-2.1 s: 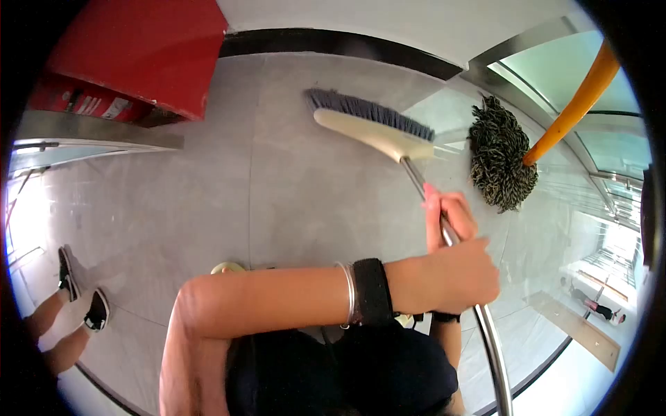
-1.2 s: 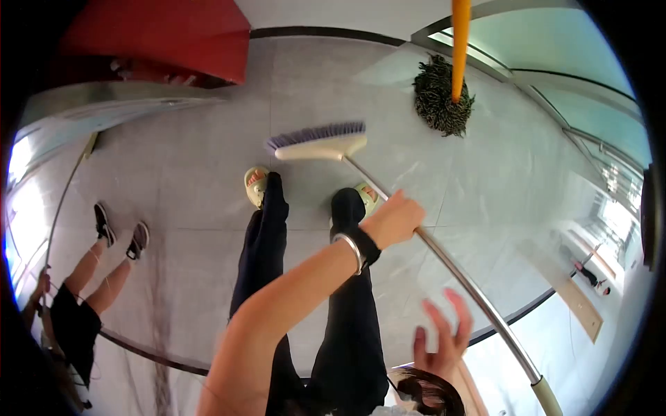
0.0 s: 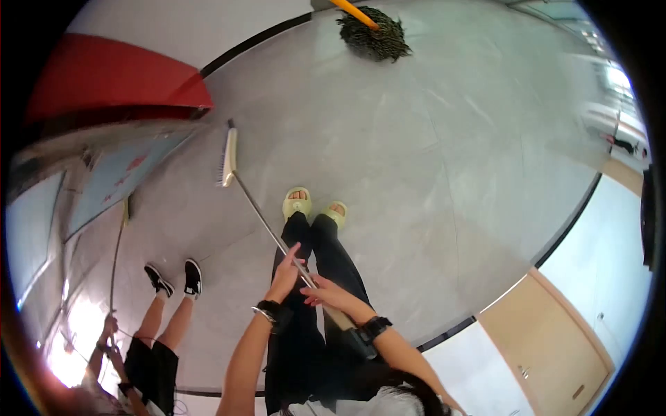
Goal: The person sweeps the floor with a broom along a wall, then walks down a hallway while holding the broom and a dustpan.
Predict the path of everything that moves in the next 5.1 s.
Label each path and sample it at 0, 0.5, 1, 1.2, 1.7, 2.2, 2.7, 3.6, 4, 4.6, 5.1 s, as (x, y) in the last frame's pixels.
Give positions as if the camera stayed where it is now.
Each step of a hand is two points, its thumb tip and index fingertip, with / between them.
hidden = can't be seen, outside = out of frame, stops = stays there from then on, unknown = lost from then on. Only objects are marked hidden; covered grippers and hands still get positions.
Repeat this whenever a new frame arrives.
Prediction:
cream broom with metal handle: (262, 220) (256, 210) (364, 208) (326, 195) (264, 182) (389, 218) (431, 212) (243, 249) (306, 226) (290, 192) (239, 203)
left hand: (296, 267)/(297, 245) (287, 239)/(287, 221) (390, 271)/(388, 264) (362, 273)/(358, 266) (286, 219)/(284, 206) (408, 298)/(405, 292) (424, 256)/(425, 249) (267, 274)/(269, 266) (319, 256)/(320, 249) (290, 215)/(294, 198) (240, 199)/(245, 193)
right hand: (306, 288)/(305, 281) (298, 287)/(293, 286) (402, 320)/(394, 313) (380, 328)/(373, 313) (311, 246)/(300, 243) (419, 327)/(406, 326) (413, 282)/(427, 267) (268, 303)/(270, 295) (339, 295)/(331, 282) (386, 332)/(376, 329) (386, 332)/(377, 327)

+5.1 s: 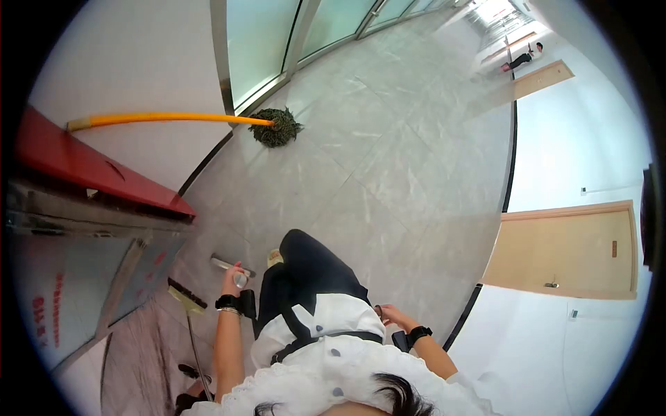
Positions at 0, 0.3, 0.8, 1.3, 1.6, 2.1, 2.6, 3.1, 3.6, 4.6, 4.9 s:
cream broom with metal handle: (236, 271) (230, 275) (233, 276) (237, 264) (251, 243) (281, 199) (310, 162) (303, 119) (282, 106) (242, 141) (271, 110)
left hand: (236, 268)/(238, 264) (238, 277)/(236, 273) (237, 274)/(236, 267) (244, 266)/(239, 258) (256, 243)/(252, 239) (286, 195)/(280, 193) (306, 170)/(307, 169) (314, 140)/(305, 138) (290, 136)/(285, 133) (266, 130)/(271, 133) (290, 115)/(292, 119)
right hand: (376, 308)/(371, 312) (373, 297)/(370, 301) (369, 309)/(366, 314) (385, 293)/(381, 293) (397, 271)/(393, 270) (419, 219)/(414, 219) (430, 182)/(425, 186) (399, 101)/(392, 102) (363, 109)/(336, 93) (309, 102)/(303, 100) (325, 103)/(322, 94)

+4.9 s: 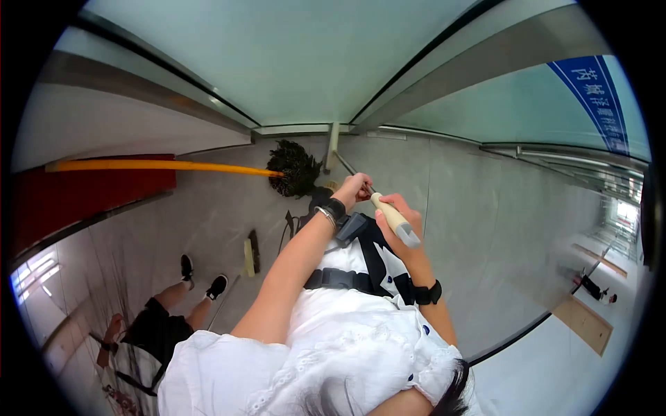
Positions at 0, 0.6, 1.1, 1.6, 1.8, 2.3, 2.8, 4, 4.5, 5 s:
cream broom with metal handle: (351, 170) (340, 169) (396, 166) (405, 174) (433, 182) (436, 176) (427, 179) (424, 174) (439, 182) (421, 175)
left hand: (368, 179)/(366, 183) (354, 174)/(354, 181) (393, 178)/(391, 184) (398, 183)/(398, 189) (418, 191)/(416, 195) (414, 184)/(412, 187) (402, 186)/(401, 188) (403, 181)/(403, 184) (414, 186)/(412, 188) (397, 181)/(397, 183)
right hand: (380, 211)/(386, 202) (386, 207)/(388, 196) (413, 208)/(419, 197) (440, 217)/(443, 206) (456, 225)/(461, 214) (451, 221)/(456, 208) (458, 230)/(460, 215) (454, 222)/(455, 209) (448, 226)/(454, 216) (456, 222)/(459, 212)

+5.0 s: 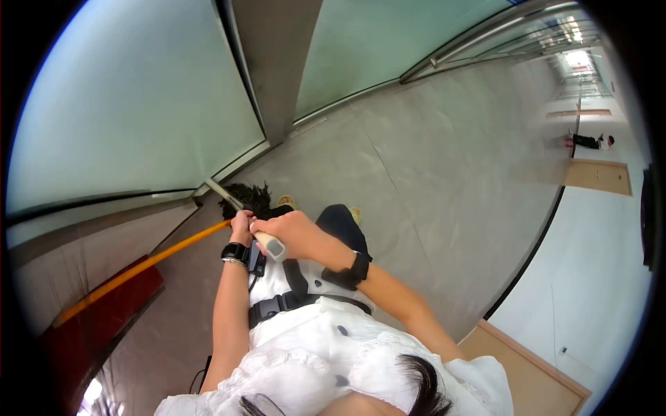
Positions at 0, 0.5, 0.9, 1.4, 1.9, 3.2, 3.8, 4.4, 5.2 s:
cream broom with metal handle: (239, 207) (266, 195) (248, 206) (272, 197) (266, 201) (294, 183) (239, 211) (281, 175) (313, 154)
left hand: (249, 212)/(250, 213) (271, 206)/(271, 211) (258, 216)/(258, 221) (279, 212)/(279, 216) (273, 210)/(274, 213) (314, 199)/(315, 204) (262, 208)/(266, 212) (307, 184)/(308, 190) (330, 170)/(328, 176)
right hand: (265, 248)/(263, 235) (263, 253)/(266, 240) (245, 259)/(250, 246) (275, 250)/(279, 239) (281, 257)/(278, 244) (313, 239)/(316, 219) (275, 244)/(267, 226) (312, 217)/(310, 195) (322, 207)/(323, 183)

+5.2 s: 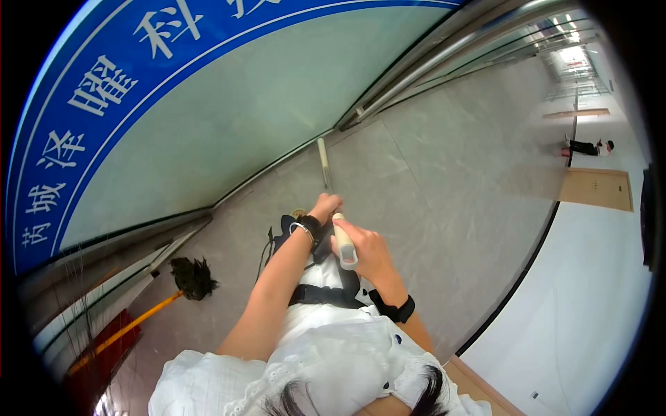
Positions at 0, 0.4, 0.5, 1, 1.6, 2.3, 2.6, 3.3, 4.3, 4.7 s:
cream broom with metal handle: (328, 187) (274, 219) (264, 230) (241, 242) (368, 175) (307, 223) (263, 273) (260, 289) (283, 226) (341, 212)
left hand: (340, 198)/(338, 204) (287, 223)/(288, 227) (275, 231)/(277, 235) (262, 233)/(264, 236) (364, 188)/(363, 194) (314, 226)/(316, 228) (274, 267)/(279, 270) (260, 285)/(263, 286) (253, 283)/(256, 277) (266, 287)/(269, 283)
right hand: (338, 243)/(340, 222) (290, 270)/(287, 255) (280, 279)/(278, 265) (282, 271)/(270, 257) (382, 224)/(380, 204) (360, 260)/(343, 257) (312, 291)/(295, 292) (383, 247)/(382, 247) (329, 231)/(336, 230) (395, 228)/(394, 226)

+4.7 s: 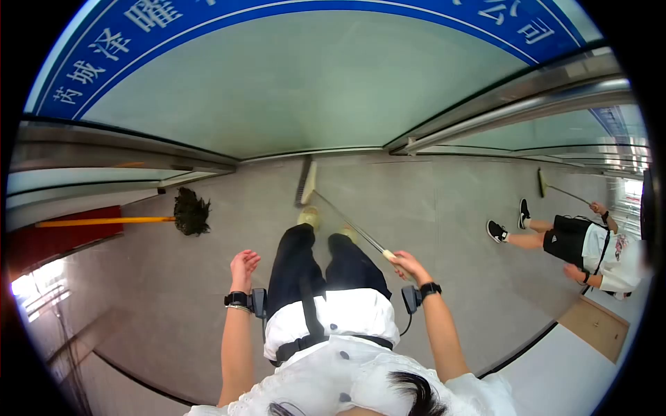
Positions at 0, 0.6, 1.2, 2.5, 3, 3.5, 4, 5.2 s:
cream broom with metal handle: (348, 220) (407, 228) (399, 228) (285, 297) (262, 298) (344, 252) (307, 272) (379, 260)
left hand: (245, 254)/(250, 251) (253, 252)/(258, 249) (238, 270)/(241, 268) (291, 360)/(293, 357) (303, 376)/(306, 374) (288, 350)/(290, 347) (284, 346)/(285, 345) (265, 321)/(263, 322)
right hand: (390, 259)/(392, 257) (430, 274)/(428, 273) (420, 275)/(418, 274) (317, 305)/(320, 299) (286, 296)/(288, 292) (385, 270)/(387, 270) (341, 295)/(345, 288) (424, 289)/(428, 287)

